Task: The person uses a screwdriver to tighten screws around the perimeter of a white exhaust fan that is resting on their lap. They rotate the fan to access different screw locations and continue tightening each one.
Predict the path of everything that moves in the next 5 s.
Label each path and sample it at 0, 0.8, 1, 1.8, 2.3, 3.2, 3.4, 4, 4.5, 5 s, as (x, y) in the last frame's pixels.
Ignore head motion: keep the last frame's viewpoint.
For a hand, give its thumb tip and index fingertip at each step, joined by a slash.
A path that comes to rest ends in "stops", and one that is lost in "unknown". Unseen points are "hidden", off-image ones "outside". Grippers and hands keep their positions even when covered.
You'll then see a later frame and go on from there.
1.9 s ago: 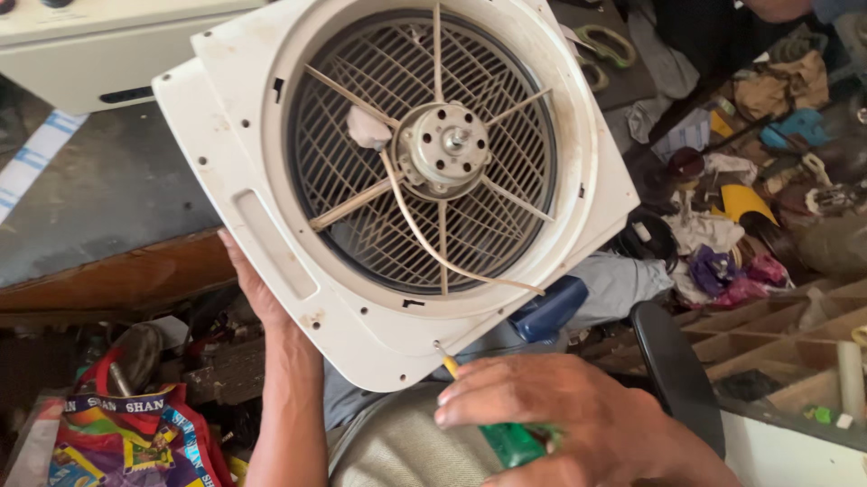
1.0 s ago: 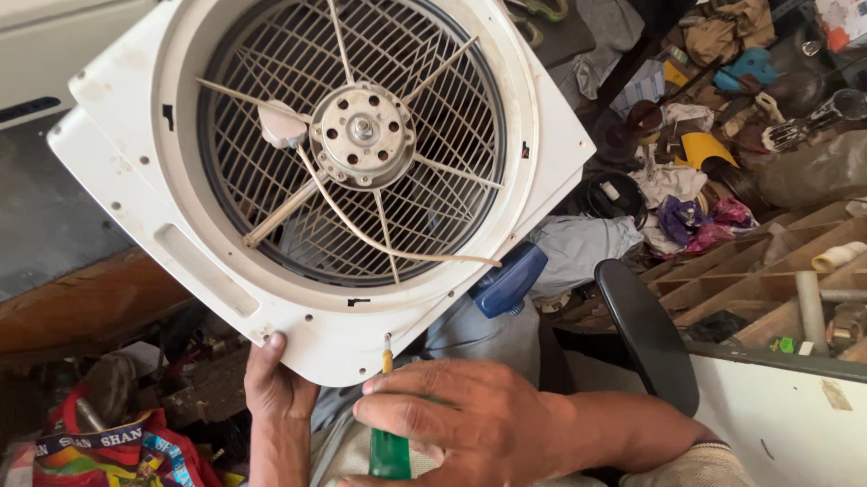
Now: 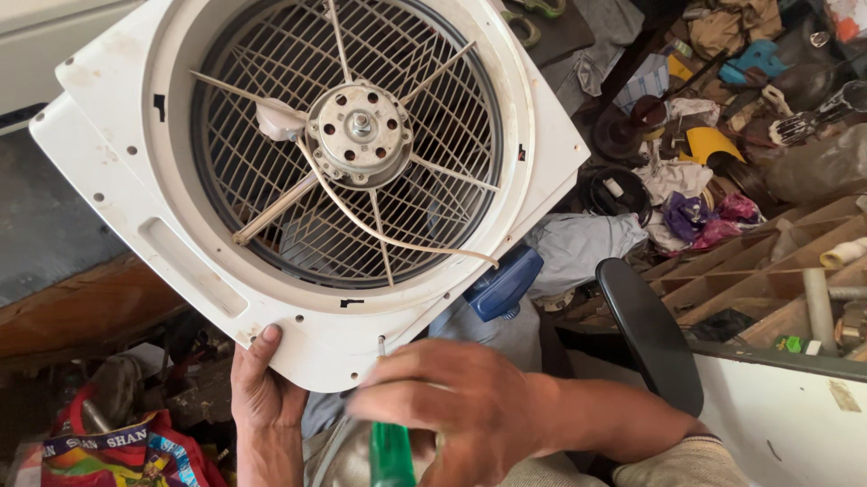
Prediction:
white exhaust fan: (332, 138) (351, 146) (350, 148) (346, 147) (347, 148) (344, 148) (347, 148) (343, 150) stops
green-handled screwdriver: (387, 422) (362, 406) (361, 419) (559, 364) (394, 414) (376, 387) (372, 392) (368, 403) (366, 408) (408, 385)
left hand: (275, 331)/(268, 290) (280, 317)/(272, 276) (281, 317)/(272, 273) (279, 319)/(268, 274) (283, 315)/(274, 270) (283, 314)/(274, 271) (285, 315)/(275, 270) (279, 315)/(272, 268) stops
right hand: (384, 446)/(397, 444) (375, 420)/(340, 456) (358, 427)/(339, 465) (616, 404)/(585, 368) (401, 419)/(382, 468) (410, 420)/(386, 425) (384, 434)/(368, 445) (379, 421)/(358, 426) (382, 431)/(366, 454) (406, 396)/(390, 362)

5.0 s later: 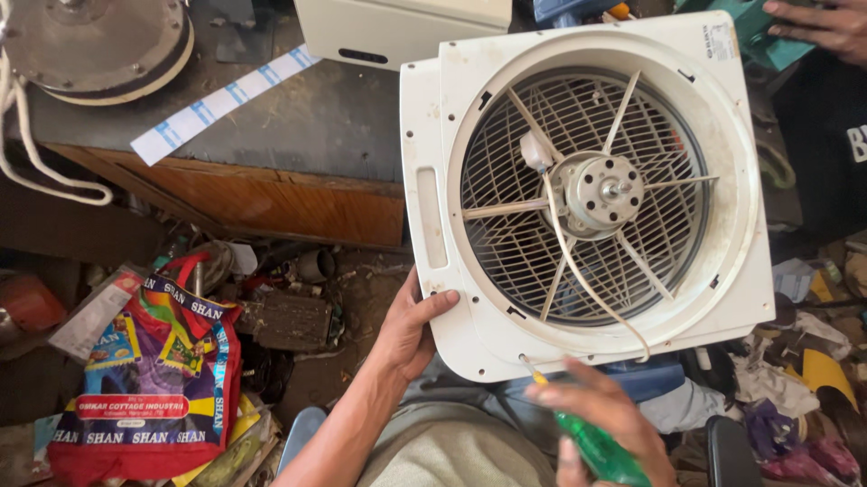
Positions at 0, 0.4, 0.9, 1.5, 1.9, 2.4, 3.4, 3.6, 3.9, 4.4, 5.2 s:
white exhaust fan: (576, 198) (576, 197) (575, 197) (577, 200) (573, 199) (579, 203) (577, 209) (576, 212) (574, 216) (564, 215) (569, 209)
green-handled screwdriver: (570, 423) (567, 416) (572, 413) (581, 412) (575, 411) (575, 439) (565, 454) (567, 482) (559, 467) (552, 455) (720, 463)
left hand: (456, 296)/(450, 253) (455, 296)/(448, 255) (456, 296)/(446, 255) (456, 300)/(449, 257) (453, 301)/(446, 258) (412, 275)/(464, 266) (403, 278)/(459, 258) (403, 282)/(458, 264) (399, 293)/(446, 268) (390, 290)/(436, 265) (399, 288)/(446, 268)
right hand: (559, 431)/(565, 395) (559, 423)/(570, 395) (553, 433)/(582, 434) (557, 419)/(605, 443) (553, 440)/(604, 459) (556, 455)/(596, 464) (537, 468)/(568, 450) (544, 478)/(552, 459) outside/(551, 477) outside/(553, 467) (754, 486)/(759, 457)

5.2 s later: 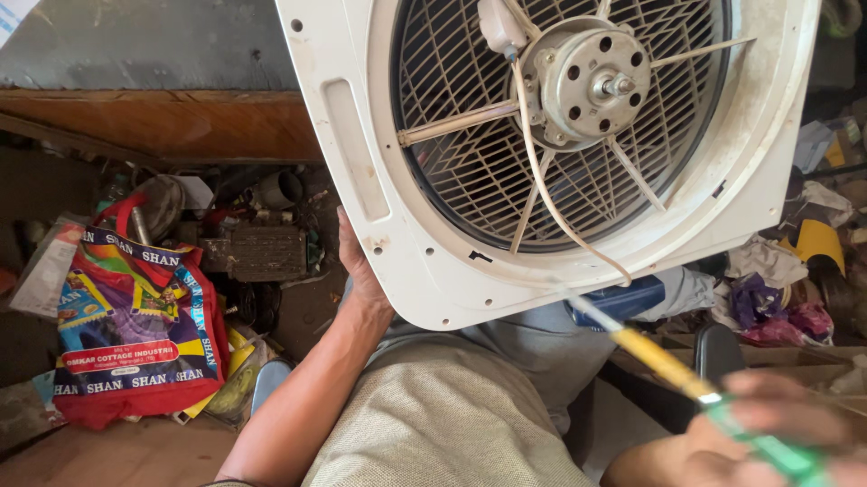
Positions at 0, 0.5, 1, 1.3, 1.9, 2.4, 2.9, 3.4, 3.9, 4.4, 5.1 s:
white exhaust fan: (555, 92) (564, 71) (567, 48) (561, 41) (571, 42) (561, 40) (570, 29) (571, 43) (573, 47) (568, 49) (568, 53)
green-handled screwdriver: (721, 413) (752, 323) outside outside outside outside outside outside outside outside outside
left hand: (342, 213)/(402, 182) (337, 202)/(398, 170) (364, 199)/(386, 135) (367, 202)/(407, 151) (379, 204)/(407, 152) (367, 197)/(411, 153) (377, 195)/(407, 149) stops
right hand: (760, 441)/(771, 408) (815, 333)/outside unknown

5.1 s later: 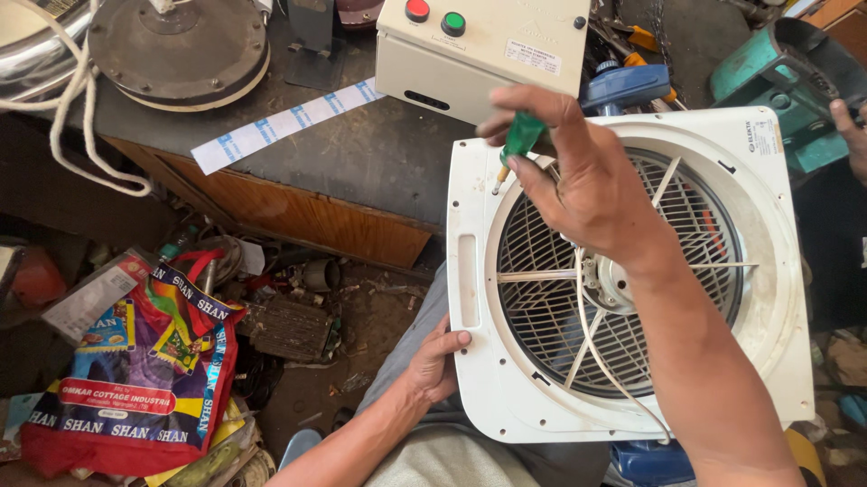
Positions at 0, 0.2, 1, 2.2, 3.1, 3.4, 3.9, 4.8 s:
white exhaust fan: (618, 273) (617, 271) (611, 268) (604, 269) (604, 286) (603, 284) (599, 282) (602, 290)
green-handled screwdriver: (516, 143) (517, 146) (527, 152) (547, 165) (571, 230) (556, 224) (534, 217) (535, 219)
left hand: (469, 335)/(485, 303) (469, 334)/(482, 300) (464, 330)/(482, 305) (463, 338)/(477, 297) (459, 360)/(468, 310) (450, 345)/(464, 306) (431, 274)/(457, 261) (435, 278)/(464, 277)
right hand: (500, 164)/(506, 110) (483, 154)/(490, 93) (489, 159)/(511, 99) (520, 171)/(553, 125) (553, 246)/(593, 223) (542, 246)/(572, 222) (511, 229)/(541, 205) (522, 228)/(537, 203)

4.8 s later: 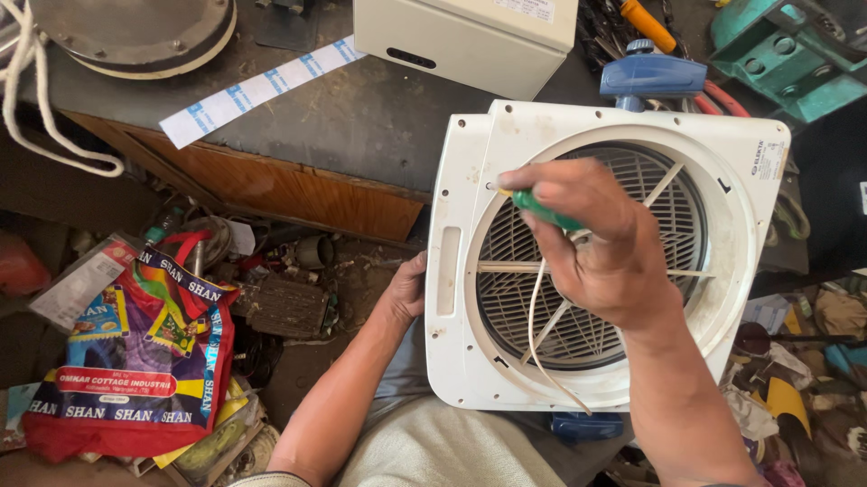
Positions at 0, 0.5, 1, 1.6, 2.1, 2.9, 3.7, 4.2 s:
white exhaust fan: (599, 262) (599, 268) (583, 280) (568, 295) (570, 314) (573, 276) (554, 272) (548, 260)
green-handled screwdriver: (532, 203) (560, 288) (477, 304) (471, 332) (498, 389) (512, 423) (636, 385) hidden
left hand: (426, 253)/(457, 250) (427, 260)/(460, 253) (426, 279)/(461, 254) (432, 295)/(474, 263) (446, 308)/(476, 263) (429, 352)/(465, 314) (412, 319)/(431, 241) (412, 317)/(429, 229)
right hand: (518, 211)/(535, 187) (534, 294)/(538, 259) (427, 332)/(487, 304) (429, 352)/(494, 308) (455, 417)/(515, 346) (496, 449)/(530, 377) (602, 403)/(611, 369) unknown

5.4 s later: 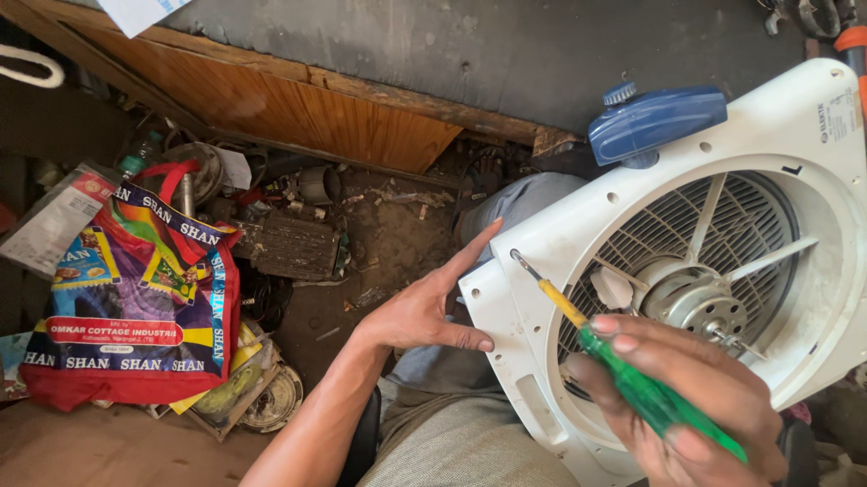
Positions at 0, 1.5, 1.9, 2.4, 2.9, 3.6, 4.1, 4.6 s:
white exhaust fan: (675, 298) (701, 288) (689, 293) stops
green-handled screwdriver: (606, 352) (629, 335) (618, 320) (608, 321) (615, 337) (614, 329) (632, 338) (627, 341)
right hand: (654, 407)/(644, 357) (583, 386)/(643, 400) (562, 339)/(615, 378) (575, 324)/(636, 342) (570, 348)/(649, 326) (568, 339)/(636, 346) (602, 366)/(684, 381) (601, 357)/(667, 359)

